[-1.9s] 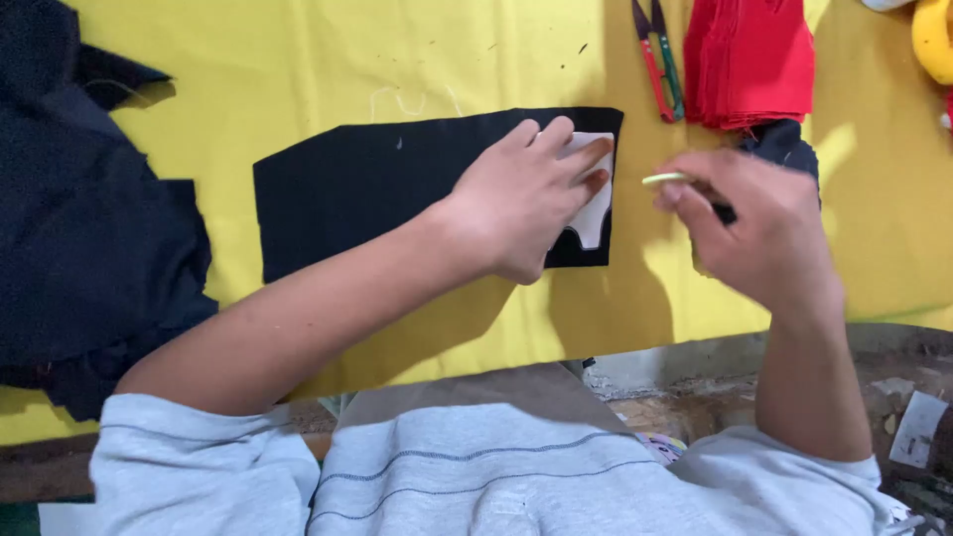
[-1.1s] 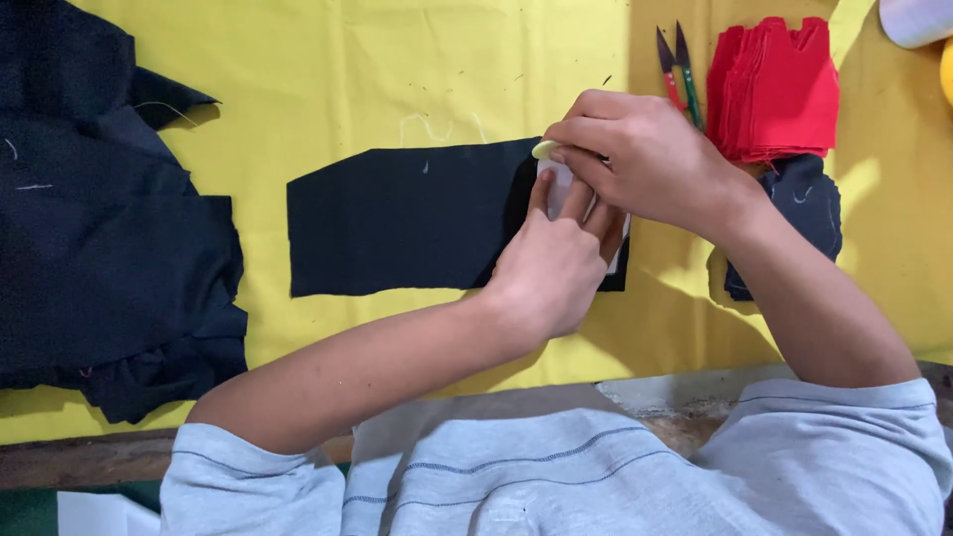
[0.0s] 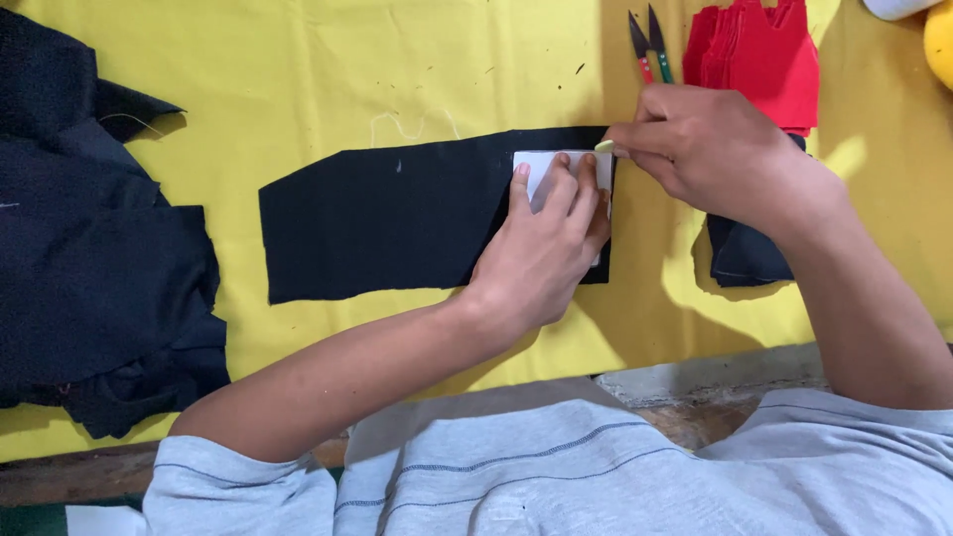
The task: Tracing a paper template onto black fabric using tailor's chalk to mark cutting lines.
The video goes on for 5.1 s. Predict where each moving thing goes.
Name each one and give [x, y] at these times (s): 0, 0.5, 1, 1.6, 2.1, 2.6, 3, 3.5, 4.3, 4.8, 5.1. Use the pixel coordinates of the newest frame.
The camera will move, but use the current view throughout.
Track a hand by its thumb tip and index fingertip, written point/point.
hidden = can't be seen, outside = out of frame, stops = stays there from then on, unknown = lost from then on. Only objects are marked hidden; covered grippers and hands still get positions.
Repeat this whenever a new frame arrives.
pale yellow tailor's chalk: [606, 146] [608, 144] [618, 143] [556, 143] [513, 156] [513, 181] [513, 177] [500, 150] [523, 129] [645, 223] [564, 264]
left hand: [569, 252]/[599, 194] [574, 251]/[601, 193] [574, 254]/[598, 198] [589, 257]/[604, 196] [593, 256]/[609, 202] [580, 270]/[605, 203] [561, 272]/[604, 203] [553, 257]/[601, 200] [573, 244]/[600, 194] [565, 210]/[576, 203] [565, 200]/[564, 214]
right hand: [627, 148]/[619, 148] [619, 149]/[617, 141] [619, 152]/[609, 121] [561, 144]/[552, 125] [559, 136]/[524, 138] [558, 169]/[519, 176] [564, 149]/[517, 168] [507, 146]/[505, 141] [530, 129]/[520, 123] [669, 254]/[646, 218] [572, 267]/[571, 235]

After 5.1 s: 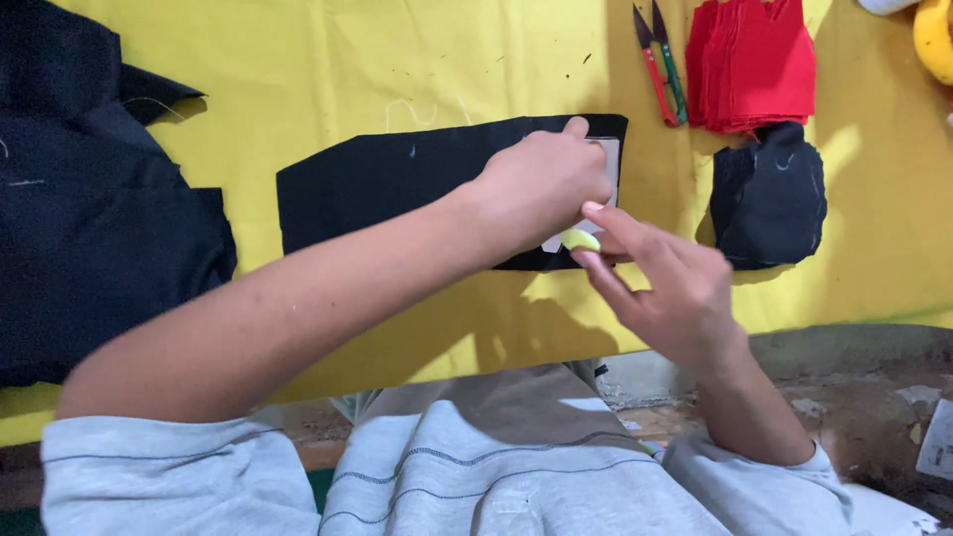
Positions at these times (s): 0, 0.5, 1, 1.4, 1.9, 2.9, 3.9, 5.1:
left hand: [575, 186]/[575, 200] [590, 144]/[583, 175] [588, 168]/[602, 178] [584, 165]/[592, 181] [610, 148]/[616, 168] [589, 154]/[595, 177] [581, 156]/[582, 182] [574, 164]/[594, 174]
right hand: [588, 245]/[589, 211] [519, 252]/[514, 241] [529, 219]/[497, 217] [516, 202]/[487, 207] [529, 208]/[502, 219] [554, 254]/[528, 209] [544, 221]/[554, 251] [554, 261]/[559, 266]

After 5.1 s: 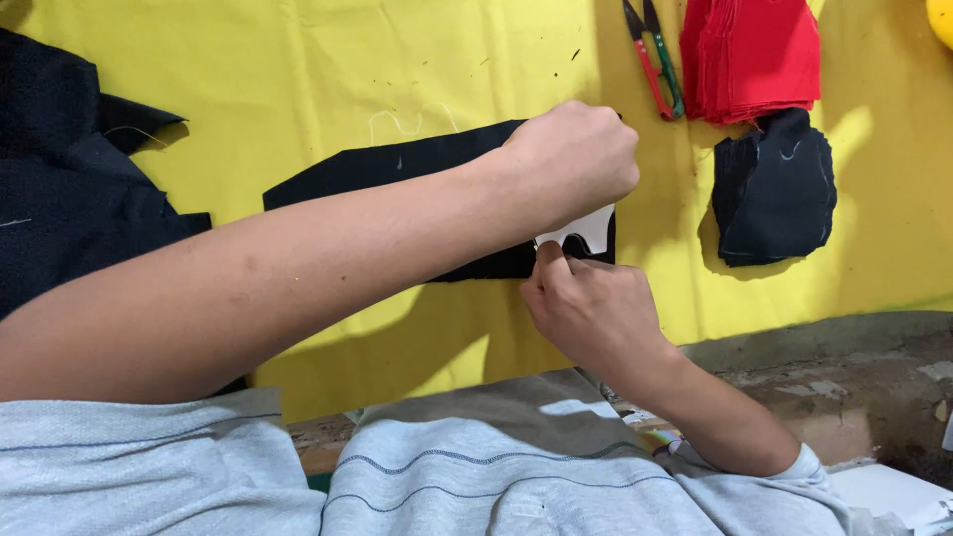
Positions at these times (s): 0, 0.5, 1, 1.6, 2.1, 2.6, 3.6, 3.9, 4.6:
white paper template: [569, 197] [568, 197] [568, 193] [568, 191] [565, 191] [564, 191] [496, 186] [458, 187] [456, 195]
pale yellow tailor's chalk: hidden [575, 246] [554, 263] [557, 260] [583, 248] [571, 251] [633, 204] [624, 215] [612, 194]
left hand: [566, 163]/[588, 173] [574, 175]/[573, 195] [561, 187]/[577, 192] [579, 172]/[577, 190] [567, 170]/[569, 189] [576, 182]/[578, 191] [459, 203]/[479, 194] [464, 243]/[454, 170] [465, 238]/[462, 184]
right hand: [549, 267]/[554, 272] [583, 252]/[590, 252] [561, 265]/[555, 255] [571, 262]/[571, 266] [595, 250]/[584, 242] [590, 256]/[579, 256] [632, 203]/[639, 198] [621, 215]/[625, 211] [610, 197]/[613, 190]

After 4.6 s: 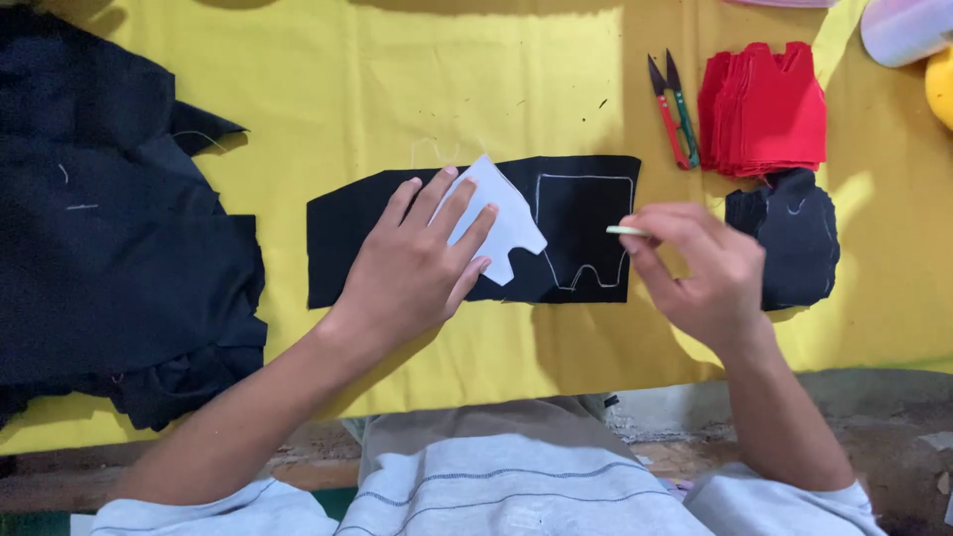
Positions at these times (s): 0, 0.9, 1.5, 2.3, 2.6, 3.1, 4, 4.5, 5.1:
pale yellow tailor's chalk: [628, 231] [583, 196] [543, 197] [539, 175] [535, 170] [536, 191] [536, 231] [532, 241] [539, 228]
left hand: [488, 260]/[490, 210] [478, 260]/[503, 230] [498, 254]/[509, 222] [499, 252]/[515, 212] [497, 251]/[513, 209] [494, 246]/[500, 218] [503, 256]/[514, 213] stops
right hand: [627, 234]/[630, 227] [580, 199]/[582, 194] [561, 196]/[547, 186] [534, 174]/[541, 164] [533, 170]/[546, 168] [529, 183]/[544, 200] [538, 223]/[542, 214] [549, 237]/[523, 239] [554, 230]/[545, 228]

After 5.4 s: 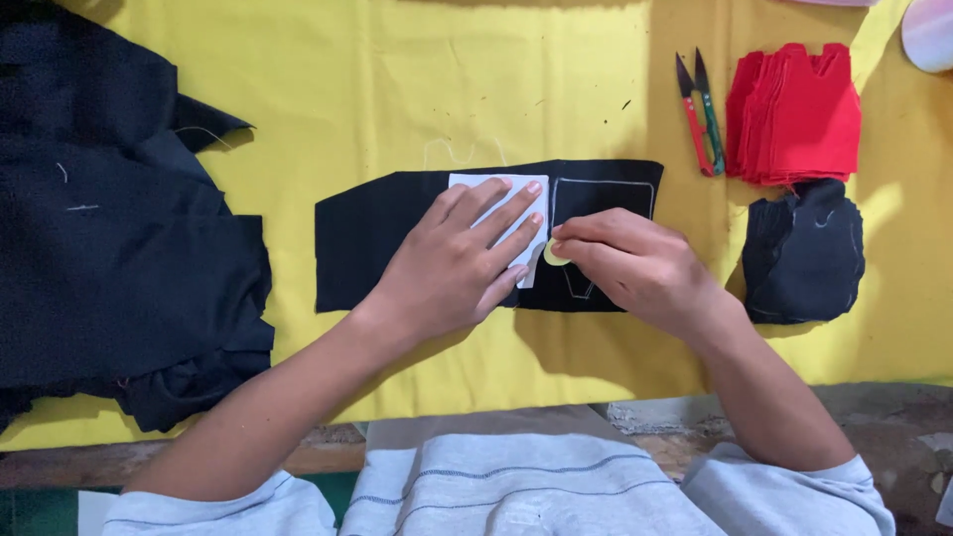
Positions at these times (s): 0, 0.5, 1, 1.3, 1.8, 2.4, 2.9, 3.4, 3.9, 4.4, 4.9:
pale yellow tailor's chalk: [555, 253] [549, 257] [542, 272] [541, 289] [544, 295] [526, 296] [506, 299] [511, 284] [490, 292] [476, 302] [490, 280]
left hand: [524, 269]/[537, 220] [525, 274]/[537, 220] [526, 276]/[536, 222] [526, 278]/[536, 223] [527, 276]/[537, 224] [524, 277]/[534, 223] [527, 237]/[530, 224] [513, 226]/[523, 221] [479, 253]/[505, 235] [479, 264]/[512, 226] [480, 245]/[507, 228]
right hand: [570, 254]/[564, 248] [566, 259]/[558, 255] [560, 284]/[547, 270] [557, 298]/[545, 285] [558, 308]/[553, 289] [549, 292]/[544, 292] [524, 307]/[512, 303] [524, 296]/[522, 285] [509, 295]/[500, 287] [503, 294]/[482, 290] [529, 268]/[500, 268]

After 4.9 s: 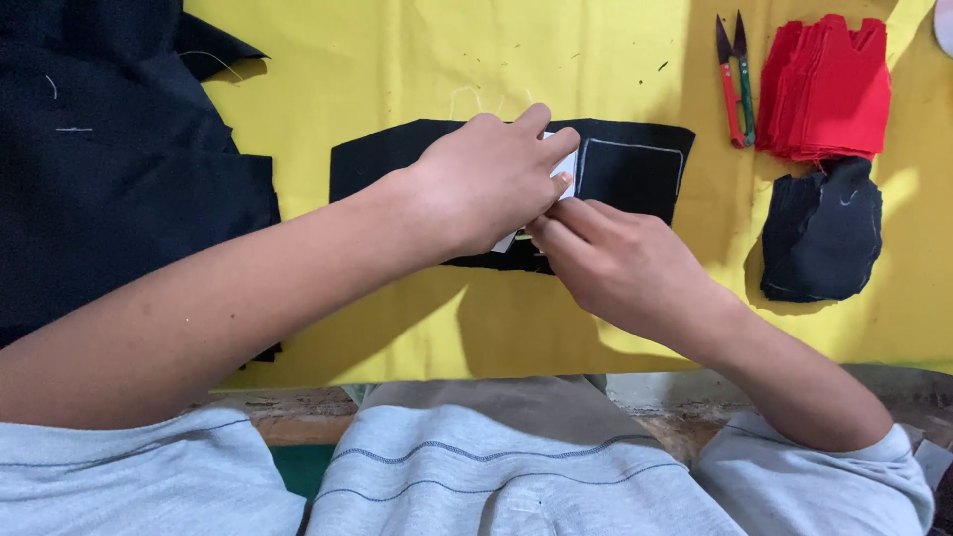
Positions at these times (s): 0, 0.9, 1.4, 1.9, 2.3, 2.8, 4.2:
pale yellow tailor's chalk: [524, 237] hidden hidden [549, 245] [543, 250] [605, 124] [549, 124]
left hand: [507, 203]/[536, 188] [502, 198]/[535, 187] [500, 196]/[532, 188] [499, 198]/[533, 186] [501, 200]/[534, 187] [517, 208]/[552, 193] [536, 224]/[565, 181]
right hand: [567, 225]/[536, 224] [552, 239]/[525, 224] [542, 254]/[563, 272] [555, 250]/[554, 242] [546, 252]/[549, 248] [606, 125]/[609, 115] [566, 113]/[552, 117]

